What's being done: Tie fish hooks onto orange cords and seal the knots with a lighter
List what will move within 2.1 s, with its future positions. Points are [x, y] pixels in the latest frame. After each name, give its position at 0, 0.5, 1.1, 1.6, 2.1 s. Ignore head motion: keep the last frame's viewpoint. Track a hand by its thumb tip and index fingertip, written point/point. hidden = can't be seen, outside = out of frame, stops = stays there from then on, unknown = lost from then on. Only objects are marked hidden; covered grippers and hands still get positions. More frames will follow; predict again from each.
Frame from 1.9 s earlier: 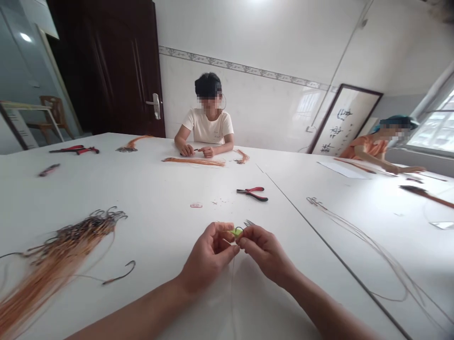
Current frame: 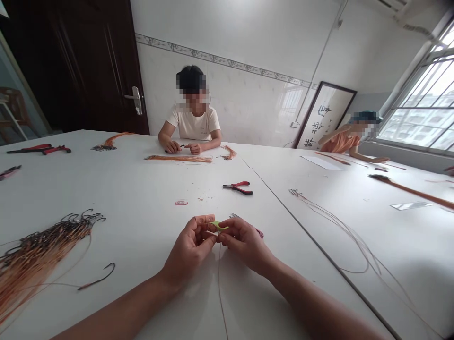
green lighter: [217, 226] [212, 222] [209, 236] [198, 263] [198, 263]
fish hook with orange cord: [219, 236] [219, 240] [288, 190] hidden hidden
left hand: [216, 235]/[213, 219] [215, 236]/[218, 227] [213, 243]/[216, 229] [210, 273]/[235, 247] [217, 284]/[244, 248]
right hand: [221, 235]/[219, 229] [220, 241]/[217, 231] [289, 185]/[298, 180] [348, 166]/[333, 163] outside/[442, 169]

